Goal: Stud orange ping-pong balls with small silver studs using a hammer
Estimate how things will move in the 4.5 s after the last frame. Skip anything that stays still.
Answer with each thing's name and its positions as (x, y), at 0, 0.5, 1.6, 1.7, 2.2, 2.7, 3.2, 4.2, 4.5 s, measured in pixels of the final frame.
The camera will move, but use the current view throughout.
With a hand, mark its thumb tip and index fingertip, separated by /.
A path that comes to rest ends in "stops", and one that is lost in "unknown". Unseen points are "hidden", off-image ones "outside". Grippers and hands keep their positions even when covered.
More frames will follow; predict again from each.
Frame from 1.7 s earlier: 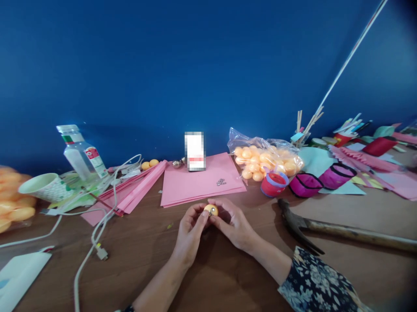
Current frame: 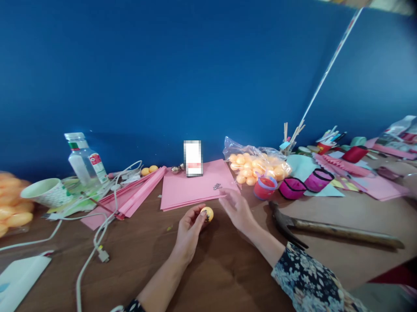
left hand: (205, 212)/(206, 206) (205, 213)/(207, 207) (201, 211)/(199, 200) (203, 212)/(201, 200) (206, 214)/(204, 203) stops
right hand: (223, 198)/(220, 190) (222, 185)/(221, 185) (215, 208)/(214, 206) (216, 208)/(214, 207) (217, 208)/(216, 208) (215, 209)/(214, 210) stops

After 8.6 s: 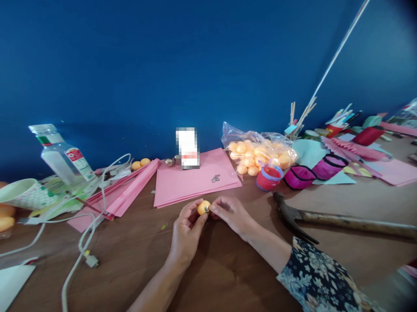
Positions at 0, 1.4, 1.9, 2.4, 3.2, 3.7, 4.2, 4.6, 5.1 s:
right hand: (211, 206)/(214, 211) (207, 215)/(207, 205) (210, 209)/(206, 201) (208, 215)/(206, 202) (208, 216)/(208, 204) (209, 216)/(206, 202) (207, 218)/(208, 197) (207, 215)/(208, 201) (223, 189)/(220, 183)

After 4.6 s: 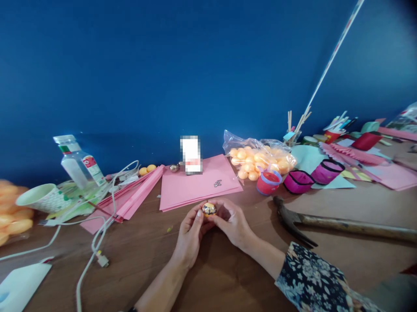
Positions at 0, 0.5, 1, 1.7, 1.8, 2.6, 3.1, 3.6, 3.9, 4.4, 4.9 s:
left hand: (203, 212)/(206, 204) (204, 213)/(201, 204) (201, 213)/(199, 202) (197, 212)/(199, 202) (197, 211)/(198, 201) (202, 212)/(203, 204) (197, 210)/(197, 200) (197, 210)/(197, 199) (197, 210)/(198, 200) (202, 210)/(203, 204) (201, 210)/(204, 204)
right hand: (210, 217)/(210, 204) (225, 193)/(222, 187) (222, 183)/(221, 186) (216, 199)/(217, 202) (216, 200)/(218, 203) (214, 206)/(214, 208) (212, 207)/(213, 210) (213, 205)/(215, 209) (213, 207)/(214, 210) stops

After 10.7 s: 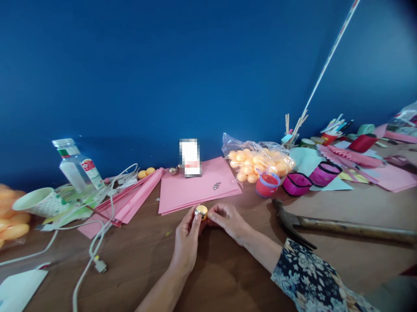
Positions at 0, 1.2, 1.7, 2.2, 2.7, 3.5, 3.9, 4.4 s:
small silver stud: hidden hidden hidden hidden hidden hidden (217, 186) (211, 209)
right hand: (208, 214)/(210, 217) (211, 208)/(207, 208) (215, 204)/(211, 206) (214, 204)/(210, 208) (212, 208)/(210, 209) (221, 183)/(219, 182) (219, 189)/(217, 189) (213, 211)/(209, 210)

